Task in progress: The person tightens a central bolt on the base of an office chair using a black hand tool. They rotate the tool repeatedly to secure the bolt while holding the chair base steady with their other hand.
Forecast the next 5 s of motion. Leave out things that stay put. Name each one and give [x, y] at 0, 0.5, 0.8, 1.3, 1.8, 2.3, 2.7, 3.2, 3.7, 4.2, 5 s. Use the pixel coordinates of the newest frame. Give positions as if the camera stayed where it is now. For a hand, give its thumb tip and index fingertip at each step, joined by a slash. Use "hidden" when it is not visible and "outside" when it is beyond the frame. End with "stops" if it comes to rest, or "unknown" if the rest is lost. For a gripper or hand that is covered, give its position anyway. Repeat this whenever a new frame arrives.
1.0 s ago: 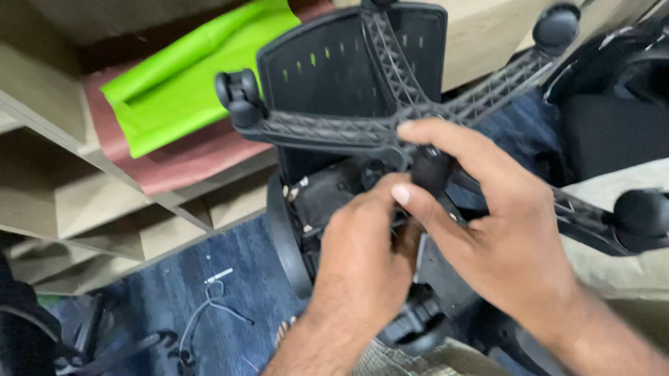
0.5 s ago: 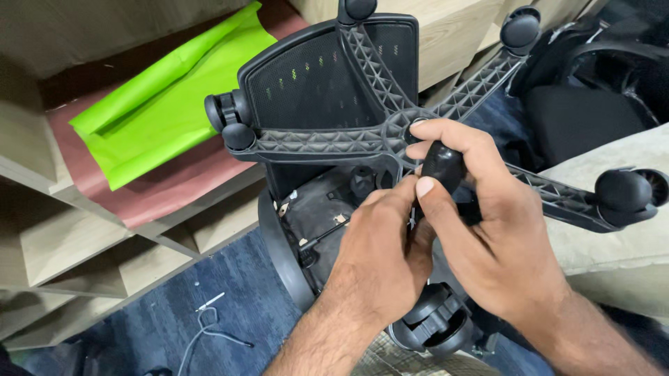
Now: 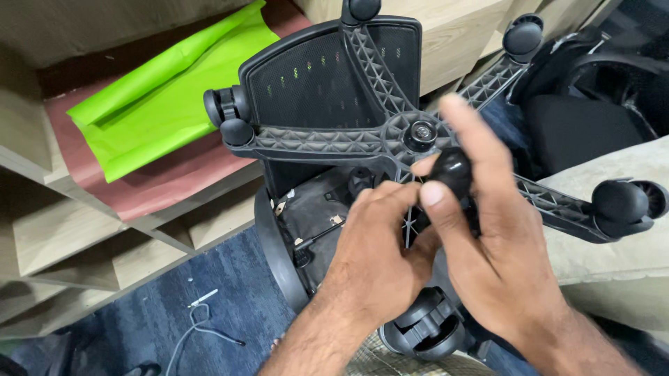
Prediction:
black-handled screwdriver: [450, 178] [443, 178] [439, 171] [439, 166] [436, 173] [430, 169] [417, 169] [409, 146] [389, 164] [390, 151] [426, 150]
left hand: [439, 232]/[439, 188] [436, 227]/[431, 180] [437, 220]/[428, 187] [431, 219]/[430, 192] [425, 222]/[429, 185] [419, 232]/[423, 199] [427, 233]/[408, 212] [415, 208]/[404, 183] [399, 215]/[372, 198] [402, 208]/[378, 197] [424, 222]/[400, 195]
right hand: [433, 193]/[454, 114] [414, 190]/[421, 146] [429, 188]/[426, 130] [422, 186]/[432, 123] [415, 196]/[427, 132] [425, 199]/[429, 117] [401, 202]/[406, 120] [398, 181]/[399, 95] [373, 189]/[373, 128] [387, 154]/[369, 90] [395, 157]/[384, 110]

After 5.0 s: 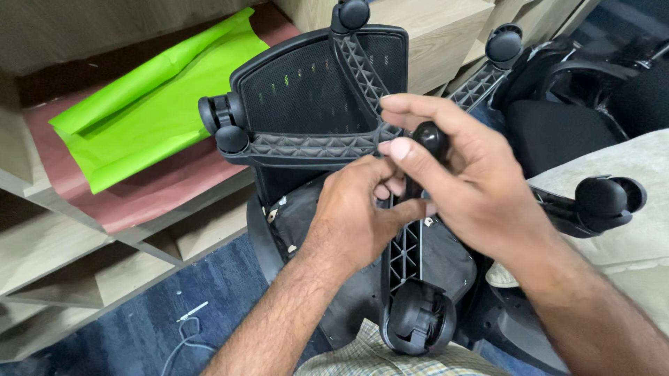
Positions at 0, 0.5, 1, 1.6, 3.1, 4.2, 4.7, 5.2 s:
black-handled screwdriver: [426, 146] [419, 159] [434, 158] [425, 157] [424, 148] [441, 153] [410, 148] [425, 162]
left hand: [424, 216]/[400, 190] [419, 214]/[403, 181] [407, 199]/[415, 174] [428, 204]/[408, 159] [413, 202]/[410, 186] [428, 204]/[427, 174] [391, 208]/[379, 194] [421, 217]/[424, 183]
right hand: [400, 152]/[388, 108] [396, 168]/[391, 127] [409, 171]/[412, 107] [397, 168]/[394, 123] [411, 164]/[418, 121] [419, 160]/[433, 113] [400, 174]/[424, 104] [407, 186]/[415, 107]

